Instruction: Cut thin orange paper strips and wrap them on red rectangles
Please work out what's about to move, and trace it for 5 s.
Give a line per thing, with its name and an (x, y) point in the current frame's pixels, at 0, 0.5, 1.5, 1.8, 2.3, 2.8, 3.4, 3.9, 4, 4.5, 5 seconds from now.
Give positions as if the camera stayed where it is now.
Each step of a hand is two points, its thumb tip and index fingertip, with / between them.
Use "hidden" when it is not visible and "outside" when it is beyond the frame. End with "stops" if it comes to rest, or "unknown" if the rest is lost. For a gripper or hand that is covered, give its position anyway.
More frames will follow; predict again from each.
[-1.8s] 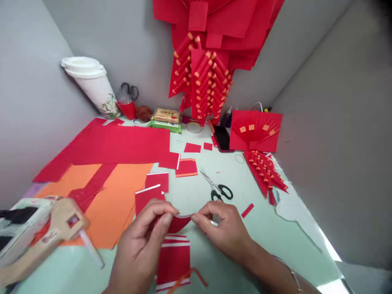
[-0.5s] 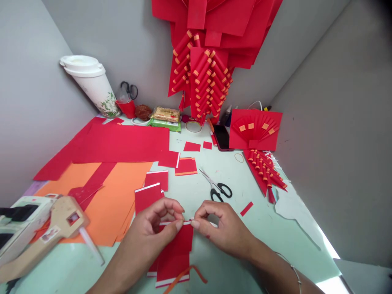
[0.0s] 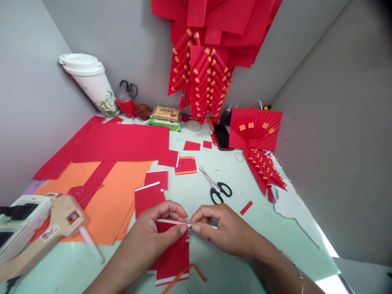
black-handled scissors: (215, 186) (215, 186) (213, 187) (215, 187) (195, 225) (189, 229) (186, 224) (194, 227) (207, 216) (211, 188) (214, 185)
thin double-sided tape roll: (206, 224) (199, 210) (189, 200) (187, 198) (178, 190) (177, 191) (182, 193) (181, 192) (179, 190) (194, 211) (203, 192)
red paper rectangle with taped edges: (172, 238) (172, 235) (167, 220) (164, 221) (155, 214) (152, 214) (158, 217) (156, 219) (154, 218) (165, 231) (144, 204)
left hand: (192, 221)/(185, 220) (186, 216)/(181, 223) (172, 200)/(173, 198) (169, 199)/(172, 195) (159, 192)/(162, 187) (160, 192)/(161, 193) (166, 196)/(167, 192) (164, 197)/(165, 193) (161, 196)/(163, 192) (183, 207)/(178, 219) (156, 194)/(143, 176)
right hand: (194, 230)/(190, 232) (200, 219)/(193, 211) (218, 198)/(216, 190) (222, 197)/(217, 184) (193, 240)/(183, 218) (194, 242)/(178, 226) (192, 238)/(177, 222) (199, 246)/(184, 230) (207, 231)/(193, 214) (211, 198)/(201, 188) (210, 197)/(201, 196)

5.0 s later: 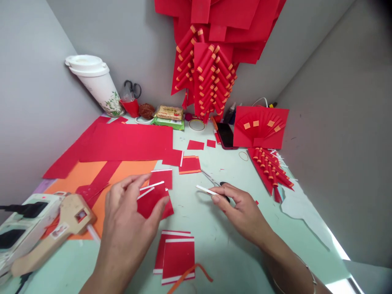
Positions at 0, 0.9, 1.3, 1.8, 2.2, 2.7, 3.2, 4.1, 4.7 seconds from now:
thin double-sided tape roll: (208, 191) (207, 192) (207, 190) (197, 201) (202, 197) (202, 195) (200, 199) (212, 211) (211, 211)
red paper rectangle with taped edges: (151, 203) (143, 198) stops
red paper rectangle with taped edges: (178, 260) (185, 260) (195, 232) (190, 225) (181, 210) (183, 215) (181, 219) (178, 207) (181, 209)
left hand: (161, 193)/(148, 175) (185, 258)/(191, 237) (197, 211)/(200, 207) (198, 207)/(203, 221) (192, 207)/(188, 207) (186, 203)/(182, 200) (185, 202)/(179, 211) (173, 193)/(173, 190) (174, 197)/(176, 192)
right hand: (215, 196)/(206, 195) (213, 198)/(203, 194) (210, 207)/(208, 200) (202, 211)/(202, 212) (202, 207)/(202, 207) (202, 210)/(196, 210) (199, 211)/(194, 212) (202, 210)/(203, 214) (199, 211)/(199, 215)

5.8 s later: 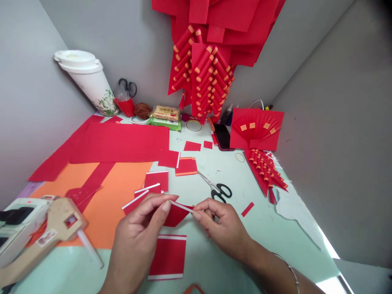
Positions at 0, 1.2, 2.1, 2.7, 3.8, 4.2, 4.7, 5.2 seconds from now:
black-handled scissors: (215, 187) (215, 187) (215, 187) (215, 187) (216, 189) (201, 228) (196, 237) (194, 234)
thin double-sided tape roll: (208, 216) (209, 218) (203, 217) (201, 223) (187, 196) (180, 190) (179, 191) (183, 193)
red paper rectangle with taped edges: (175, 214) (176, 216) (179, 239) (174, 239) (168, 228) (162, 221) (163, 222) (167, 224)
left hand: (170, 204)/(171, 202) (167, 205)/(169, 200) (196, 226)/(188, 232) (188, 218)/(183, 229) (171, 200)/(172, 203) (163, 194)/(164, 190) (162, 194)/(164, 191) (170, 199)/(165, 206)
right hand: (194, 214)/(193, 219) (195, 216)/(192, 216) (198, 231)/(194, 235) (204, 221)/(192, 210) (222, 200)/(216, 185) (201, 247)/(191, 224) (196, 255)/(181, 233) (192, 246)/(178, 226)

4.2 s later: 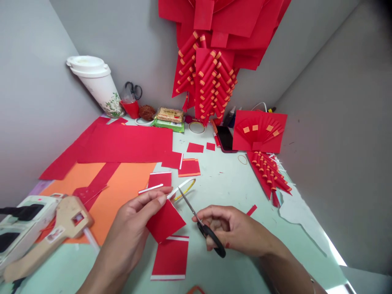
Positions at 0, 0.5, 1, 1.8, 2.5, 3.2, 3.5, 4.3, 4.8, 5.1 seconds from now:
black-handled scissors: (203, 229) (199, 237) (197, 234) (218, 201) (216, 191) (219, 190) stops
thin double-sided tape roll: (183, 190) (183, 191) (187, 193) (184, 191) (199, 211) (207, 194) (207, 194) (206, 195) (200, 203) (197, 204)
red paper rectangle with taped edges: (165, 220) (166, 222) (171, 224) (167, 223) (178, 234) (158, 214) (149, 207) stops
red paper rectangle with taped edges: (171, 258) (171, 258) (171, 258) (171, 258) (171, 258) (171, 258) (177, 257) (183, 228) (192, 231) (190, 230)
left hand: (167, 194)/(167, 190) (166, 194)/(167, 191) (174, 199)/(169, 206) (168, 197)/(166, 203) (188, 209)/(182, 220) (166, 200)/(160, 186) (168, 278)/(186, 244) (171, 235)/(178, 224) (191, 210)/(187, 211) (191, 211)/(188, 215)
right hand: (204, 247)/(194, 224) (199, 255)/(184, 233) (195, 246)/(181, 227) (214, 210)/(205, 194) (225, 196)/(214, 187) (214, 200)/(205, 196) (214, 200)/(206, 197) (213, 201)/(206, 199) (204, 212)/(198, 208) (199, 216)/(193, 214)

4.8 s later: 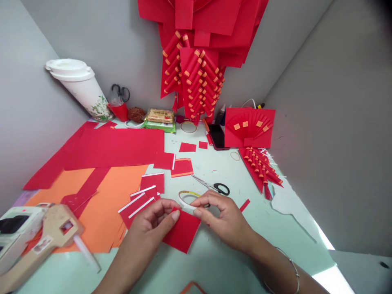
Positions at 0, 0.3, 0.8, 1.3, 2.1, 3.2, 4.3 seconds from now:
thin double-sided tape roll: (191, 202) (188, 203) (191, 223) (198, 224) (189, 222) (188, 232) (185, 236)
red paper rectangle with taped edges: (181, 230) (180, 230) (168, 246) (170, 233) (165, 214) (165, 221) (164, 223)
left hand: (181, 210)/(179, 211) (182, 211)/(180, 215) (173, 215)/(167, 224) (168, 212)/(165, 214) (158, 202)/(160, 197) (158, 206)/(161, 198) (157, 205)/(161, 200)
right hand: (195, 210)/(189, 208) (191, 215)/(184, 213) (192, 226)/(184, 213) (193, 217)/(193, 220) (188, 216)/(189, 217) (185, 216)/(187, 219) (183, 218)/(183, 223)

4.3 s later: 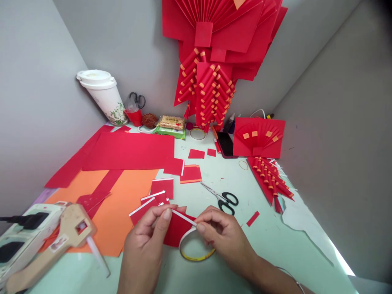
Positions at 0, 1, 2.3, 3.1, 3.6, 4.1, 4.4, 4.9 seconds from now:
black-handled scissors: (220, 198) (220, 198) (220, 198) (220, 198) (223, 198) (221, 199) (218, 221) (203, 258)
thin double-sided tape roll: (197, 244) (202, 241) (208, 237) (210, 245) (205, 219) (195, 211) (187, 206) (185, 206)
red paper rectangle with taped edges: (178, 229) (180, 230) (182, 248) (184, 267) (188, 253) (178, 244) (170, 240) (170, 243)
left hand: (170, 210)/(172, 205) (173, 215)/(174, 214) (197, 234)/(187, 234) (194, 237)/(185, 247) (191, 225)/(183, 235) (180, 214)/(180, 221) (173, 211)/(171, 217) (175, 214)/(173, 224)
right hand: (195, 226)/(194, 230) (196, 226)/(199, 230) (204, 243)/(204, 245) (207, 240)/(196, 238) (221, 204)/(216, 192) (233, 209)/(225, 197) (222, 233)/(212, 207) (205, 288)/(192, 258)

